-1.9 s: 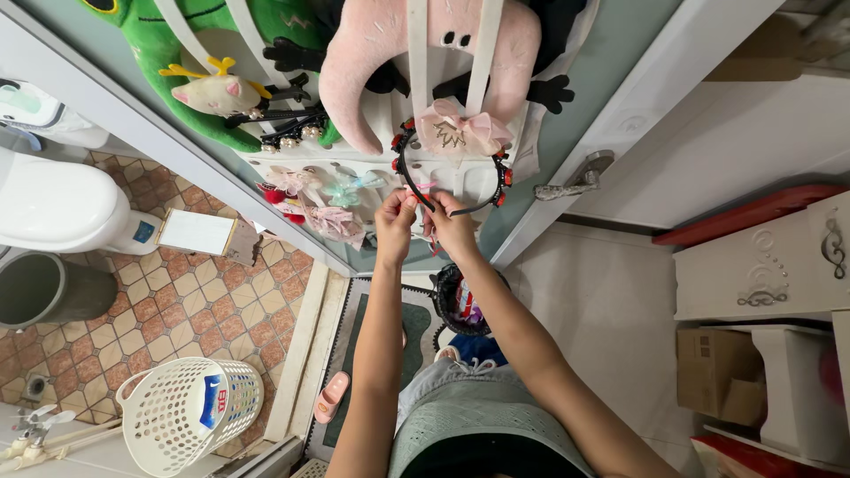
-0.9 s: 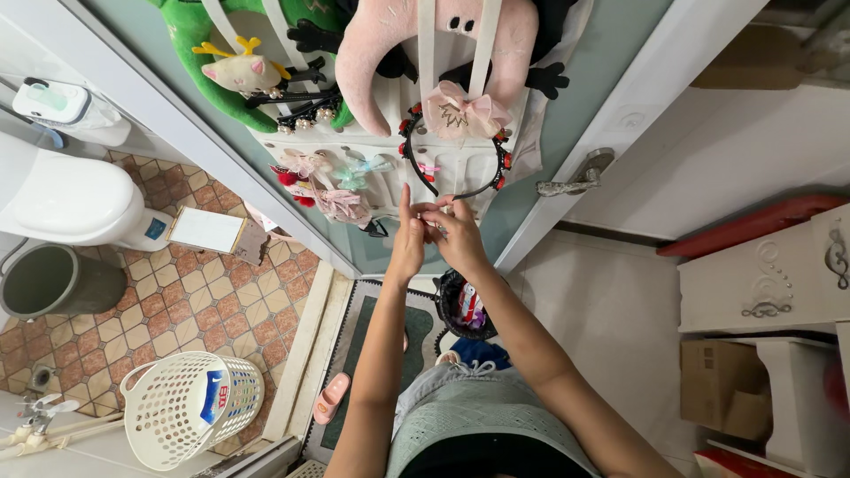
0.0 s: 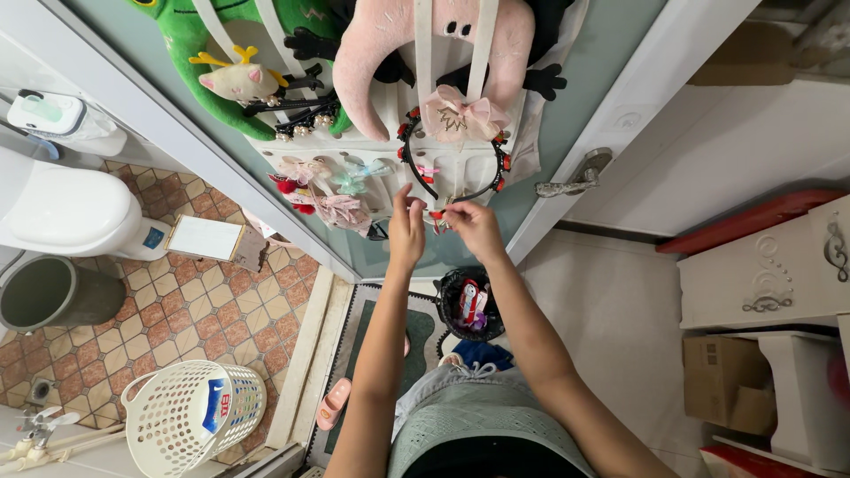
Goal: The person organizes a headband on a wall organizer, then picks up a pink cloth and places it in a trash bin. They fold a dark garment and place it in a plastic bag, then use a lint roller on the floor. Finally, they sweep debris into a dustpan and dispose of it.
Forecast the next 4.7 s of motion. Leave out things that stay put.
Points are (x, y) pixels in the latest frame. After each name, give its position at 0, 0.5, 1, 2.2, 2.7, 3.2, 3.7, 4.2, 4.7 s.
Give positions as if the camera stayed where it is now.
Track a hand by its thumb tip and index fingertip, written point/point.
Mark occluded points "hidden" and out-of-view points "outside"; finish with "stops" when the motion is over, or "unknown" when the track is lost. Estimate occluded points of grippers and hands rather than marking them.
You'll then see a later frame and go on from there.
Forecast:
small red hair clip: (437, 216) (431, 200) (434, 203) (447, 166) stops
black headband with red ornaments: (454, 153) (454, 153) (454, 153) (454, 153) (454, 153) (454, 153) (460, 138) (470, 139) (474, 129)
pink plush headband: (436, 27) (436, 27) (436, 27) (442, 6) (459, 2) outside outside stops
left hand: (416, 203)/(409, 185) (431, 205)/(434, 204) (429, 208)/(433, 208) (375, 69)/(334, 44) (400, 69)/(368, 63) (413, 82)/(387, 65) (432, 108)/(408, 103) (421, 97)/(398, 101) (431, 137)/(421, 126)
right hand: (444, 213)/(444, 208) (444, 201)/(443, 199) (447, 203)/(446, 200) (499, 63)/(535, 21) (509, 45)/(542, 14) (528, 46)/(574, 6) (495, 132)/(513, 112) (512, 115)/(520, 95) (515, 111)/(522, 97)

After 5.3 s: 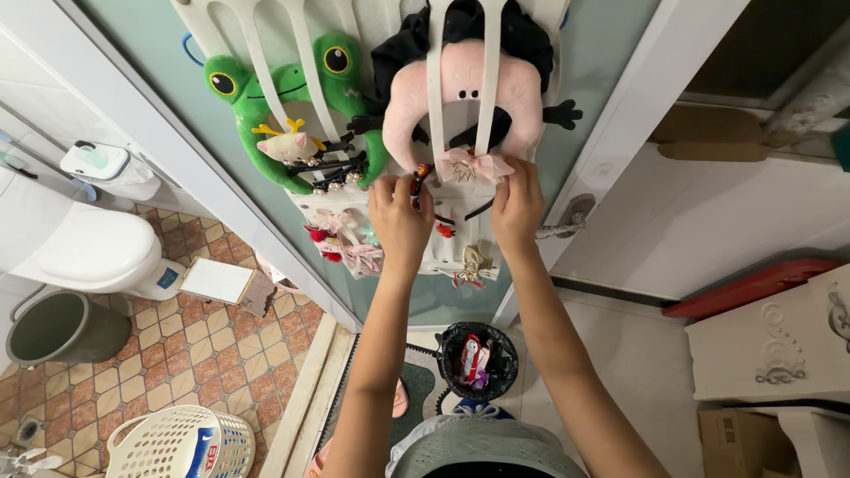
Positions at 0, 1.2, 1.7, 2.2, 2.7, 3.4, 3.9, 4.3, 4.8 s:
black headband with red ornaments: (461, 193) (466, 190) (461, 186) (458, 185) (456, 179) (442, 190) hidden hidden hidden
pink bow with crown: (471, 166) (478, 145) (478, 140) (474, 142) (466, 142) (446, 155) hidden hidden hidden
left hand: (421, 188)/(411, 175) (467, 141)/(461, 134) (462, 135)/(460, 133) (419, 171)/(418, 162) (430, 186)/(430, 176) (464, 291)/(453, 272) outside outside outside
right hand: (505, 179)/(507, 161) (494, 147)/(496, 138) (494, 141)/(487, 132) (494, 137)/(500, 139) (485, 139)/(498, 126) (517, 287)/(530, 279) outside outside outside

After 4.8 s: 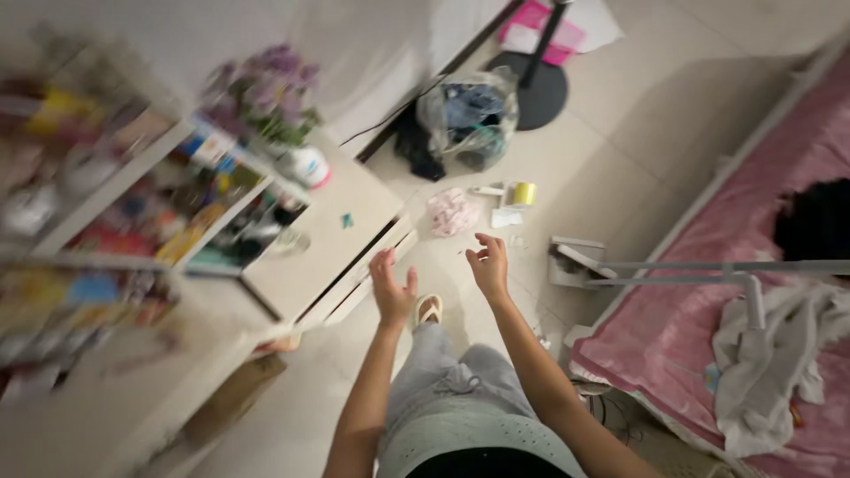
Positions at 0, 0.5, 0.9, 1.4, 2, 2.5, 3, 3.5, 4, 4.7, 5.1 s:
crumpled pink cloth: (452, 211) (452, 211) (452, 211) (455, 215) (463, 150) (433, 136) (372, 343) outside outside outside outside
left hand: (413, 265)/(392, 245) (442, 205)/(429, 185) (450, 201)/(435, 186) (437, 213)/(424, 201) (438, 219)/(429, 208) (449, 212)/(402, 203) (385, 357)/(373, 365) outside outside outside outside
right hand: (468, 252)/(476, 236) (515, 208)/(520, 199) (477, 209)/(478, 204) (459, 238)/(456, 233) (472, 143)/(470, 145) (429, 124)/(429, 131) (396, 326)/(345, 340) outside outside outside outside

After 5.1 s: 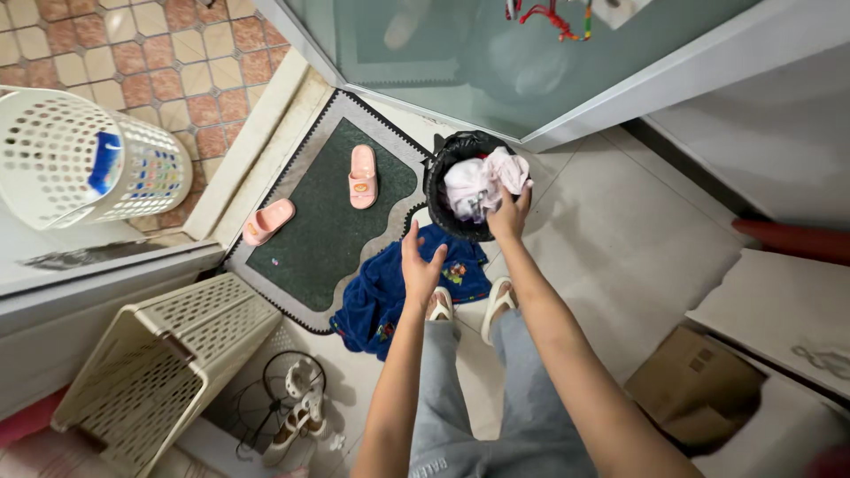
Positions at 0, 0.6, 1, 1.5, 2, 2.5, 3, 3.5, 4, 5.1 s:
crumpled pink cloth: (483, 183) (479, 189) (478, 192) (476, 199) (476, 199) hidden hidden hidden hidden hidden
left hand: (444, 249)/(414, 223) (457, 203)/(438, 181) (458, 215)/(437, 189) (571, 329)/(563, 271) outside outside outside outside outside outside
right hand: (489, 211)/(501, 186) (473, 221)/(462, 193) (464, 220)/(461, 205) (577, 284)/(599, 261) outside outside outside outside outside outside

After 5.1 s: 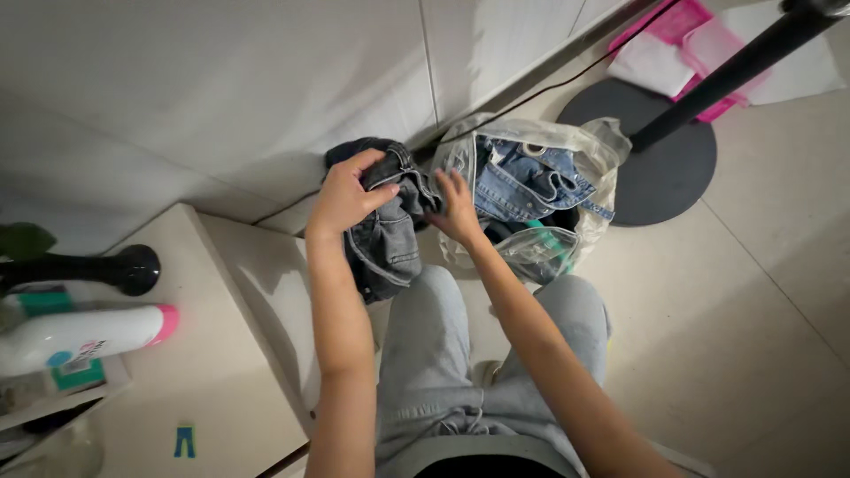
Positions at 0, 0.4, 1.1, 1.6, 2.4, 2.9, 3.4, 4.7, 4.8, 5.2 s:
black denim shorts: (382, 212) (473, 150) (532, 159) (532, 197) (586, 225) (603, 248) (526, 229) (558, 174) (524, 186) (505, 237)
clear plastic bag of clothes: (531, 193) (531, 193) (531, 193) (531, 193) (531, 193) (531, 193) (531, 193) (512, 192) stops
left hand: (397, 189)/(391, 156) (348, 120)/(349, 95) (399, 116)/(394, 80) (397, 119)/(385, 88) (619, 179)/(617, 123) (528, 195)/(526, 156) (489, 217)/(510, 217) (502, 288)/(514, 283) (507, 291)/(514, 287) (462, 249)/(469, 246)
right hand: (431, 212)/(443, 180) (614, 142)/(611, 113) (685, 181)/(696, 171) (723, 200)/(733, 191) (587, 227)/(587, 206) (642, 254)/(636, 227) (533, 235)/(521, 221) (552, 197)/(605, 175) (516, 204)/(563, 180) (535, 260)/(526, 215)

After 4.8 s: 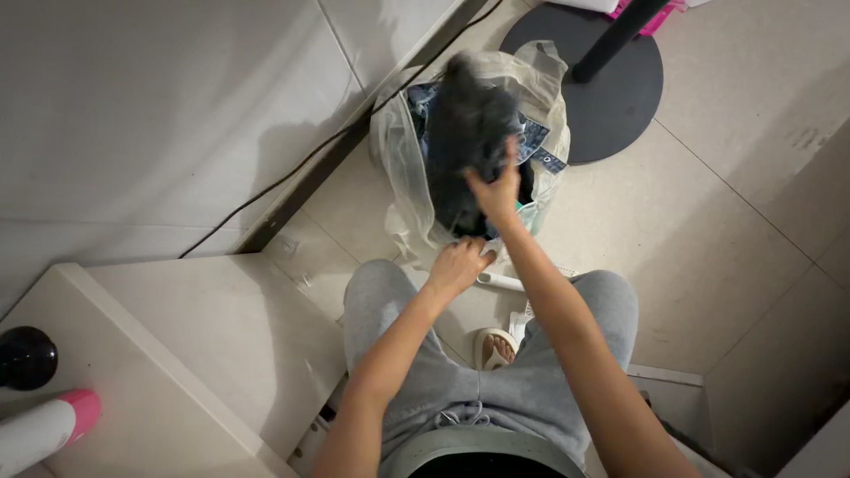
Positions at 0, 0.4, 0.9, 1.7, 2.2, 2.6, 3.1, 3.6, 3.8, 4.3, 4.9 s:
black denim shorts: (471, 149) (463, 207) (462, 201) (462, 201) (462, 201) (462, 201) (462, 201) hidden hidden hidden hidden
clear adhesive hook: (290, 247) (290, 247) (290, 247) (290, 247) (309, 256) (295, 309) outside outside outside hidden hidden
small white clip: (303, 280) hidden hidden hidden hidden hidden hidden hidden hidden hidden outside
left hand: (477, 263)/(483, 256) (420, 230)/(427, 226) (363, 248)/(331, 231) (312, 262)/(307, 262) (307, 246)/(307, 247) (298, 321)/(284, 321) outside unknown
right hand: (468, 169)/(511, 133) (499, 225)/(480, 178) (353, 228)/(343, 211) (349, 237)/(344, 229) (358, 249)/(354, 242) (318, 283)/(312, 257) outside outside outside outside outside

